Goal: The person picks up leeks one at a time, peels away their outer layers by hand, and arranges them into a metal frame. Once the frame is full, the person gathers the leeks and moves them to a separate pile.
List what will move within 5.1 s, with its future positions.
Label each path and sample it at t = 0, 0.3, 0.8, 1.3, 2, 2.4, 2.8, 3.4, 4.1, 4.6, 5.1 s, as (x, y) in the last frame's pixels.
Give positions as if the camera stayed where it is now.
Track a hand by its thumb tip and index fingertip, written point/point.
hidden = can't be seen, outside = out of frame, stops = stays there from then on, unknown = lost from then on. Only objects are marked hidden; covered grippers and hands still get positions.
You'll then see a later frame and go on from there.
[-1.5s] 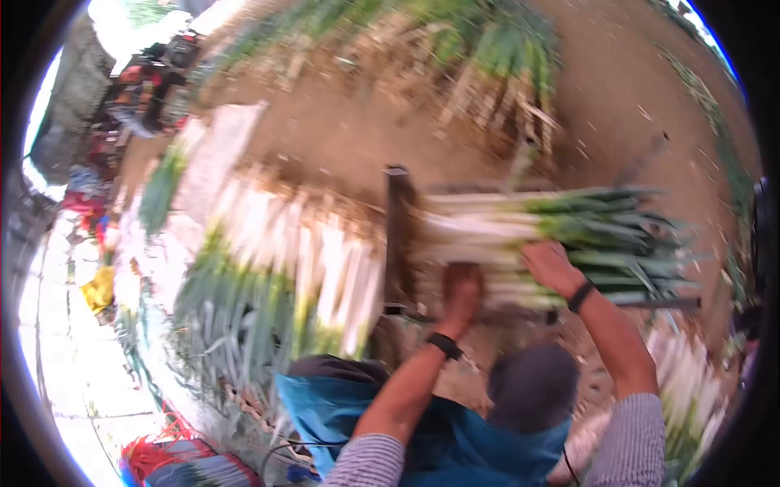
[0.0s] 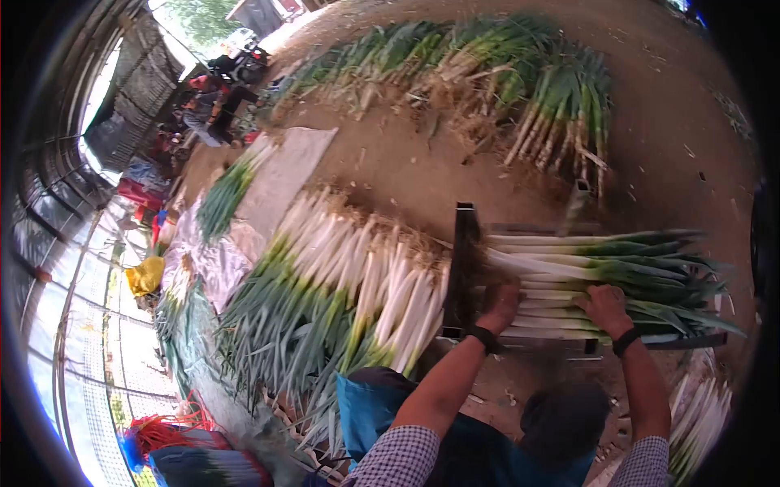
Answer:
left hand: (514, 290)/(515, 285) (523, 295)/(514, 289) (517, 293)/(514, 288) (517, 306)/(500, 283) (501, 319)/(501, 301) (503, 328)/(504, 309) (505, 331)/(505, 313) (504, 318)/(508, 300) (522, 296)/(524, 288) (524, 296)/(522, 289) (522, 295)/(520, 295)
right hand: (578, 304)/(591, 303) (591, 298)/(603, 295) (596, 297)/(601, 296) (596, 299)/(602, 298) (489, 274)/(498, 275) (481, 287)/(481, 286) (474, 279)/(473, 282) (623, 264)/(625, 261) (601, 302)/(602, 303) (586, 301)/(588, 298) (577, 293)/(587, 297)

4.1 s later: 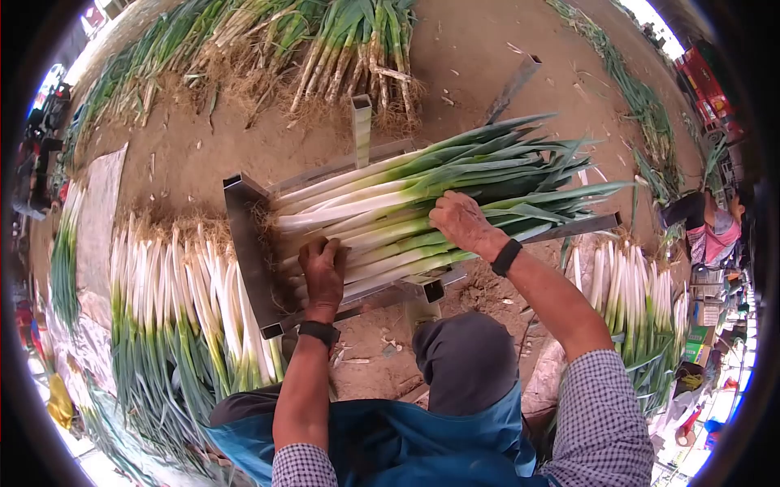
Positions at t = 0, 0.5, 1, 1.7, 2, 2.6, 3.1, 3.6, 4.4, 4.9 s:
left hand: (341, 251)/(339, 242) (343, 251)/(336, 245) (340, 251)/(337, 252) (341, 251)/(337, 242) (342, 252)/(337, 237) (343, 250)/(337, 236) (343, 248)/(337, 234) (344, 245)/(338, 231) (352, 236)/(333, 231) (359, 245)/(336, 236)
right hand: (440, 224)/(442, 224) (421, 228)/(423, 223) (406, 224)/(423, 222) (403, 230)/(413, 214) (405, 227)/(420, 214) (424, 227)/(426, 216) (425, 216)/(429, 212) (426, 247)/(431, 237) (406, 250)/(424, 235) (428, 219)/(434, 217)

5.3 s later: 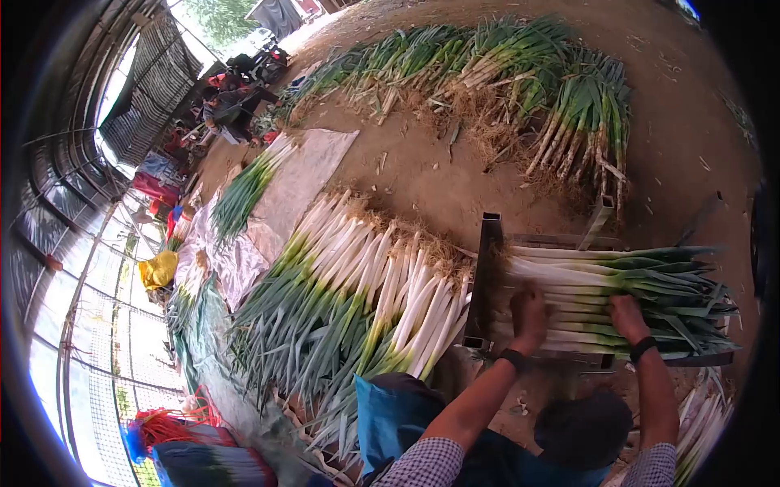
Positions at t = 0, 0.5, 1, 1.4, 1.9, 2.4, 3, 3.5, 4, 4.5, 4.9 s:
left hand: (544, 303)/(538, 292) (542, 304)/(531, 296) (542, 306)/(532, 298) (539, 314)/(532, 304) (540, 334)/(524, 307) (538, 355)/(524, 319) (536, 358)/(532, 331) (533, 359)/(533, 332) (567, 341)/(569, 334) (577, 337)/(582, 332) (559, 331)/(565, 322)
right hand: (609, 310)/(613, 309) (608, 310)/(614, 307) (597, 321)/(612, 305) (596, 319)/(611, 308) (593, 319)/(609, 307) (597, 317)/(609, 307) (601, 342)/(606, 340) (599, 339)/(605, 338) (617, 344)/(622, 337) (617, 334)/(625, 329) (616, 335)/(623, 330)

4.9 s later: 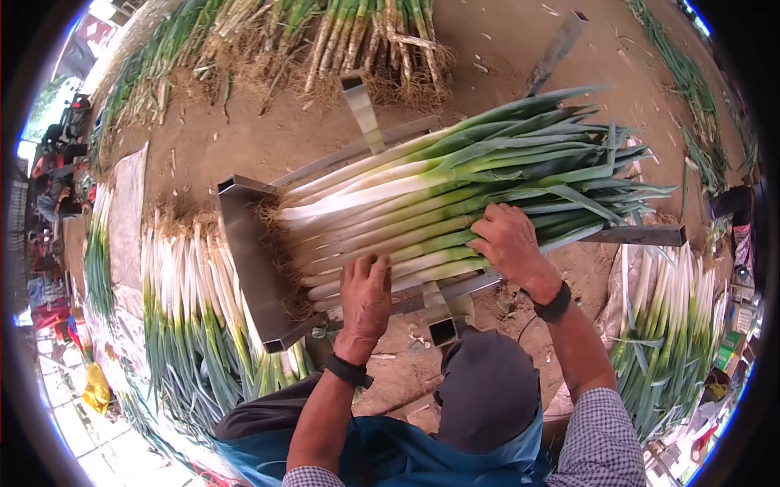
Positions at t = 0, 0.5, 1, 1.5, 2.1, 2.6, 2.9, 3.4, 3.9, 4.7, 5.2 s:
white leek with dark green leaves: (431, 179) (430, 179) (417, 213) (436, 226) (423, 215) (424, 235) (424, 235) hidden hidden hidden hidden
left hand: (387, 273)/(387, 260) (360, 283)/(361, 269) (357, 284)/(359, 271) (363, 286)/(355, 267) (343, 244)/(340, 237) (341, 246)/(339, 248) (339, 246)/(335, 240) outside/(182, 460) outside outside/(122, 475) (225, 449)/(223, 442)
right hand: (474, 246)/(482, 236) (421, 188)/(412, 158) (423, 218)/(399, 206) (420, 243)/(417, 237) (398, 237)/(396, 212) (587, 193)/(594, 195) (483, 204)/(484, 174) (469, 237)/(472, 208) (491, 366)/(500, 353) outside outside

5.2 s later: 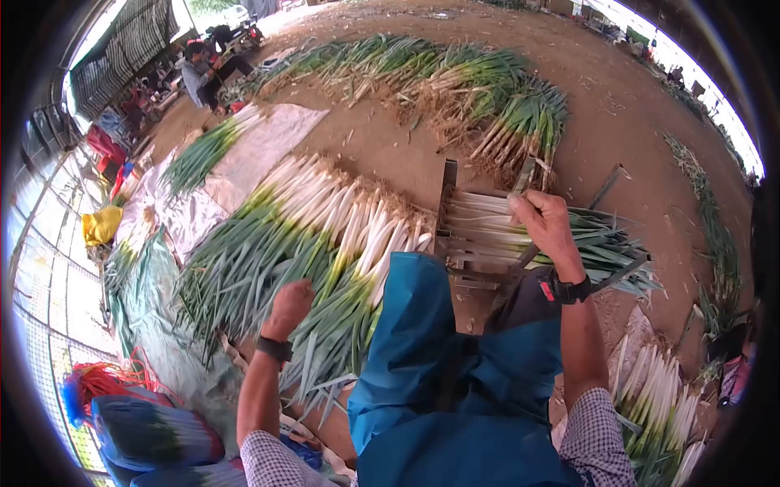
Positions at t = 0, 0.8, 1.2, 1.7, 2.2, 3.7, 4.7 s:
slender curved leek: hidden (369, 269) (361, 269) (356, 271) (356, 286) (360, 281) (360, 281)
left hand: (312, 292)/(310, 289) (378, 286)/(370, 276) (365, 279)/(365, 275) (361, 276)/(358, 274) (361, 290)/(361, 288) (300, 245)/(296, 242) (290, 248)/(286, 235)
right hand: (510, 200)/(523, 217) (482, 214)/(492, 215) (473, 219)/(482, 218) (447, 222)/(453, 220) (433, 227)/(441, 226) (438, 227)/(439, 221) (441, 236)/(448, 232)

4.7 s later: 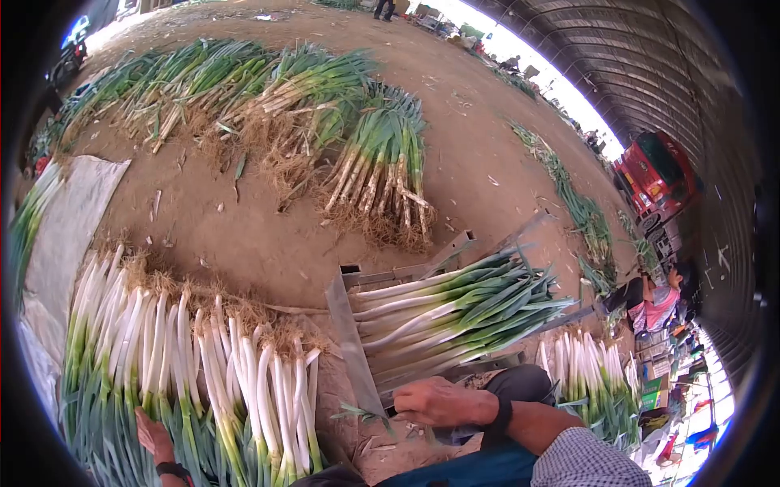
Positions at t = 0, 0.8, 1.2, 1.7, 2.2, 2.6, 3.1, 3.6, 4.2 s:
thick long leek with bushy roots: (150, 399) outside outside (391, 471) outside outside outside outside outside
left hand: (153, 424)/(137, 409) outside outside outside outside outside outside outside outside
right hand: (402, 419)/(406, 409) (413, 433)/(416, 416) (447, 449)/(443, 432) (476, 364)/(455, 367) (485, 416)/(465, 414) (461, 437)/(436, 432) (454, 463)/(419, 457) (449, 447)/(422, 447) (471, 460)/(446, 459)

